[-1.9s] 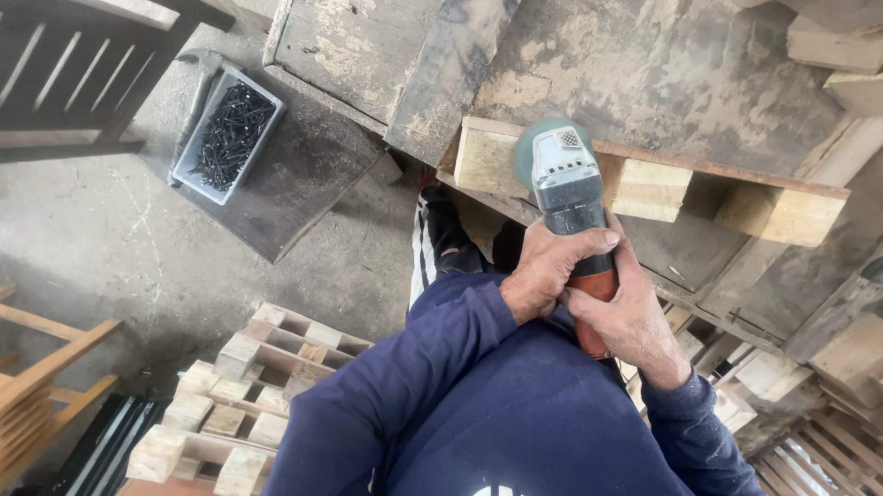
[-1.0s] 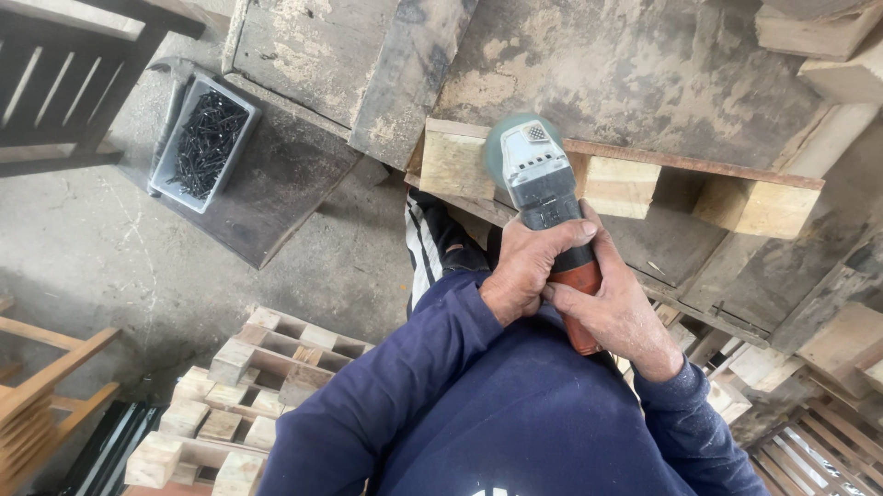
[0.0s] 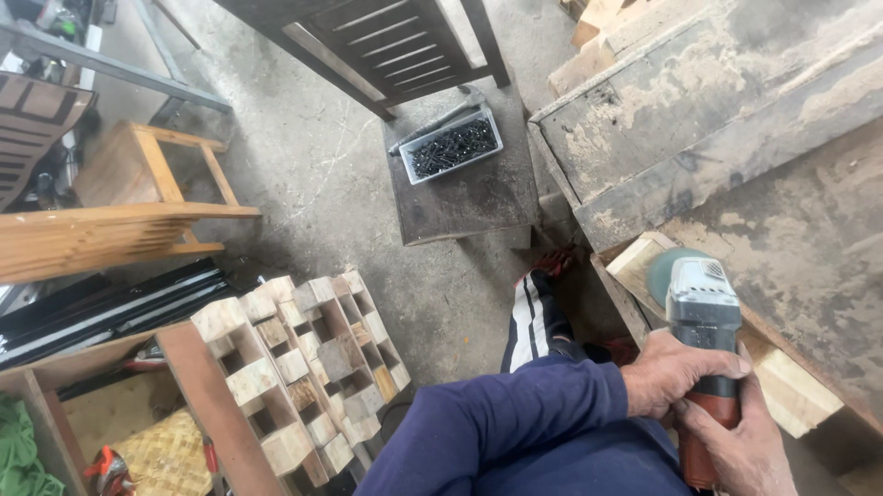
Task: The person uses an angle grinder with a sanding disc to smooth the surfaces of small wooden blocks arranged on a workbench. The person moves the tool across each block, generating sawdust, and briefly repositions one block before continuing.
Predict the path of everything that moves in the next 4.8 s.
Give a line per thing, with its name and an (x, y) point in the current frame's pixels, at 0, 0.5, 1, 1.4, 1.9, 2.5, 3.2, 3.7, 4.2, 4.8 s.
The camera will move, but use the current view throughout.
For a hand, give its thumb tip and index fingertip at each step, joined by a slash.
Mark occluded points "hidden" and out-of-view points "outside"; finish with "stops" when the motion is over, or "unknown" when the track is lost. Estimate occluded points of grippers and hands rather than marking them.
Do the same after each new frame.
orange and black angle grinder: (706, 344) (723, 359) (698, 354) (680, 343) (685, 354) (673, 327) (670, 315) (701, 349) (654, 335) (643, 360)
left hand: (736, 363)/(724, 360) (758, 386)/(748, 379) (727, 380)/(726, 372) (712, 372)/(708, 364) (723, 380)/(717, 365) (710, 356)/(704, 347) (710, 334)/(702, 329) (734, 357)/(732, 355) (683, 348)/(674, 356) (678, 374)/(681, 367)
right hand: (682, 404)/(735, 349) (695, 416)/(747, 373) (670, 415)/(718, 374) (656, 406)/(711, 351) (662, 413)/(723, 359) (652, 392)/(711, 336) (667, 384)/(710, 321) (693, 396)/(734, 344) unknown

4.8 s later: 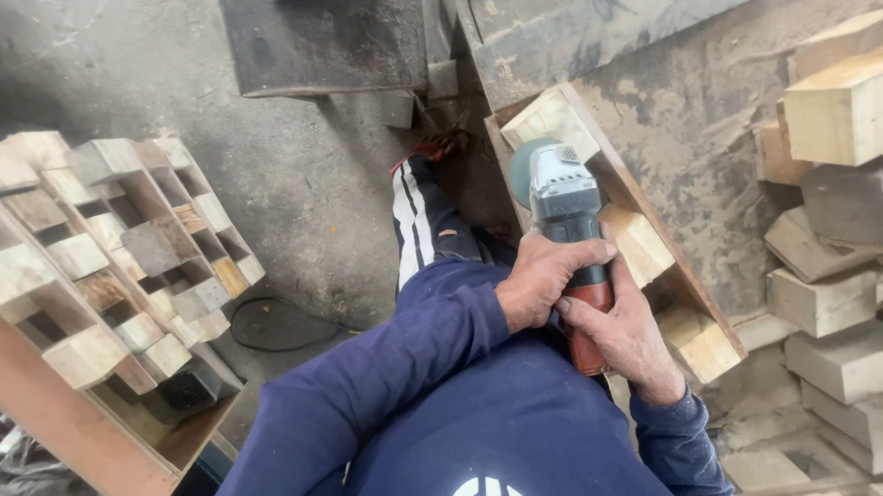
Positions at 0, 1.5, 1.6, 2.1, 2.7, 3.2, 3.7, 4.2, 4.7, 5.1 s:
orange and black angle grinder: (570, 234) (592, 183) (592, 183) (544, 196) (558, 202) (535, 173) (531, 174) (538, 220) (537, 212) (523, 184)
left hand: (608, 243)/(603, 237) (619, 206)/(612, 199) (619, 205)/(612, 197) (575, 220)/(567, 208) (587, 227)/(578, 214) (561, 198)/(554, 188) (560, 203)/(554, 194) (564, 247)/(559, 235) (566, 233)/(560, 221) (551, 211)/(545, 200)
right hand: (563, 298)/(592, 237) (563, 239)/(619, 185) (562, 239)/(619, 185) (529, 261)/(572, 198) (536, 263)/(586, 208) (506, 227)/(566, 178) (503, 232)/(563, 182) (504, 269)/(561, 231) (499, 252)/(558, 220) (486, 237)/(550, 200)

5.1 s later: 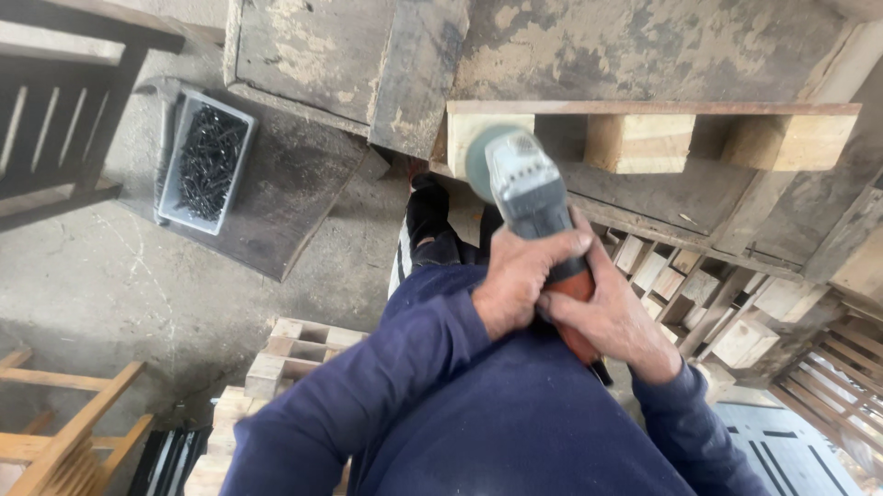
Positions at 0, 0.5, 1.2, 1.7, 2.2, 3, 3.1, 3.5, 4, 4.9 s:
orange and black angle grinder: (539, 223) (529, 212) (529, 261) (563, 266) (536, 264) (552, 268) (557, 266) (585, 272) (559, 266) (544, 252)
left hand: (581, 236)/(569, 216) (568, 233)/(558, 215) (570, 276)/(558, 255) (602, 285)/(588, 258) (577, 288)/(562, 255) (589, 287)/(577, 263) (593, 288)/(581, 263) (620, 296)/(602, 267) (599, 281)/(584, 256) (584, 263)/(569, 241)
right hand: (541, 299)/(575, 211) (532, 291)/(565, 207) (543, 338)/(560, 240) (565, 336)/(595, 246) (541, 345)/(571, 245) (555, 340)/(585, 251) (559, 338)/(590, 253) (572, 342)/(613, 260) (552, 334)/(587, 249) (535, 319)/(576, 229)

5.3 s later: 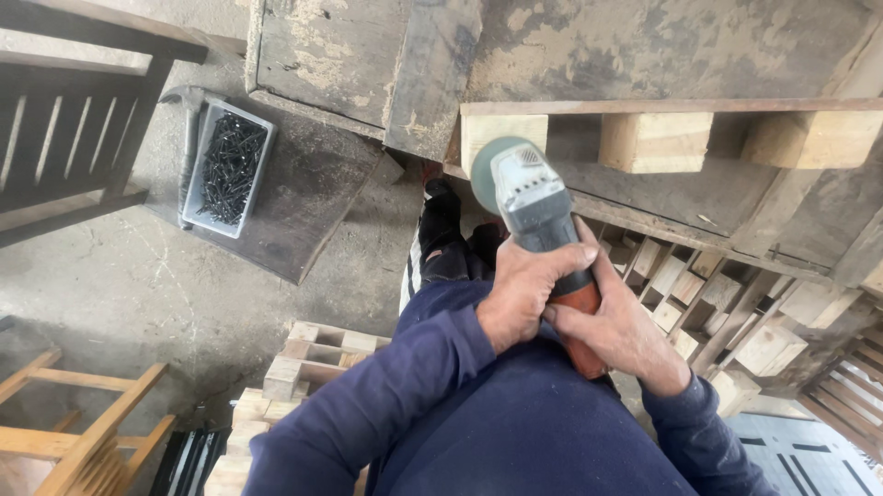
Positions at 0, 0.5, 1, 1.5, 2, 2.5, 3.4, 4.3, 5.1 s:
orange and black angle grinder: (545, 236) (529, 240) (565, 241) (569, 232) (588, 207) (659, 190) (728, 188) (785, 188) (835, 181)
left hand: (588, 243)/(572, 220) (566, 249)/(556, 228) (608, 247)/(592, 222) (608, 247)/(597, 226) (623, 227)/(613, 207) (706, 201)/(687, 184) (779, 203)/(755, 187) (836, 205)/(811, 189) outside/(859, 181)
right hand: (546, 304)/(577, 210) (531, 311)/(561, 212) (557, 303)/(593, 210) (563, 303)/(599, 213) (586, 285)/(624, 191) (669, 260)/(698, 167) (734, 259)/(764, 173) (781, 254)/(818, 173) (843, 245)/(870, 165)

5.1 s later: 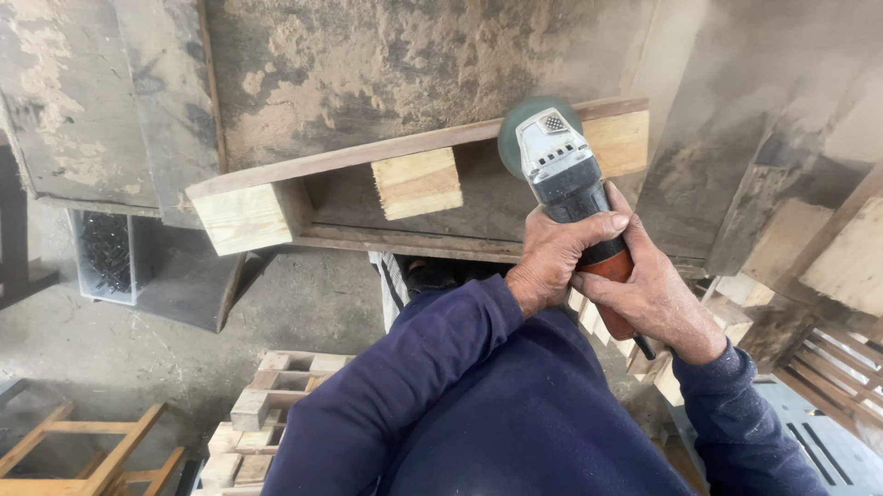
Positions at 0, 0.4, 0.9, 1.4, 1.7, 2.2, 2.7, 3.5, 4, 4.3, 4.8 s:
orange and black angle grinder: (577, 207) (643, 194) (693, 181) (742, 173) (753, 179) (601, 188) (543, 213) (718, 207) (741, 191) (667, 224) (514, 270)
left hand: (618, 220)/(610, 202) (686, 204)/(671, 188) (741, 194)/(721, 181) (789, 186)/(767, 173) (794, 195)/(778, 179) (637, 205)/(630, 184) (581, 225)/(576, 205) (758, 217)/(743, 200) (786, 214)/(772, 196) (710, 249)/(691, 220) (550, 279)/(542, 258)
right hand: (580, 277)/(615, 184) (643, 266)/(680, 173) (693, 253)/(730, 165) (736, 243)/(781, 156) (732, 244)/(794, 164) (598, 262)/(642, 167) (554, 286)/(582, 187) (719, 276)/(760, 182) (724, 265)/(779, 182) (663, 303)/(704, 209) (526, 339)/(541, 244)

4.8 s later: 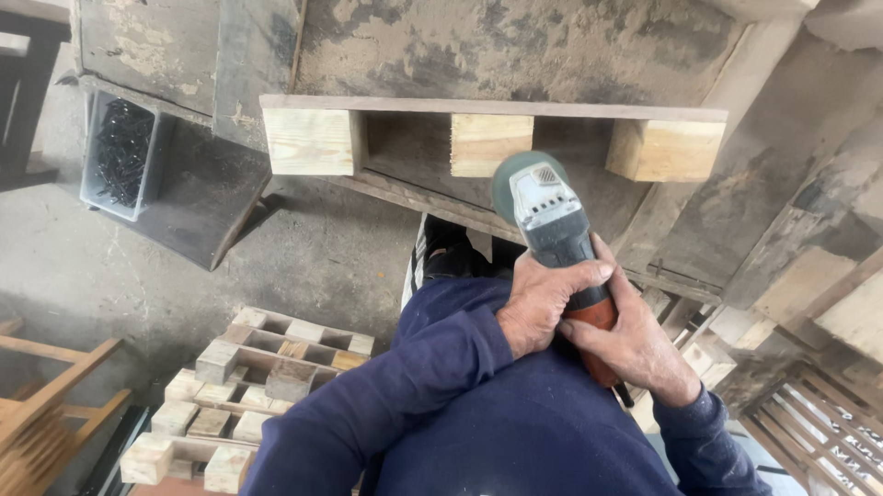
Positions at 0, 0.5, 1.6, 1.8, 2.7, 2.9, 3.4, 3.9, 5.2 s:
orange and black angle grinder: (563, 252) (528, 245) (484, 243) (484, 226) (519, 217) (515, 254) (538, 235) (557, 213) (532, 227)
left hand: (602, 265)/(592, 246) (566, 262)/(558, 242) (520, 251)/(516, 229) (516, 243)/(510, 226) (552, 236)/(548, 219) (555, 257)/(548, 236) (576, 250)/(567, 227) (590, 241)/(584, 222) (567, 242)/(561, 223)
right hand: (564, 323)/(595, 231) (524, 317)/(565, 229) (480, 313)/(519, 214) (493, 305)/(528, 216) (517, 294)/(559, 207) (509, 316)/(550, 220) (534, 303)/(576, 216) (545, 293)/(595, 214) (527, 300)/(572, 213)

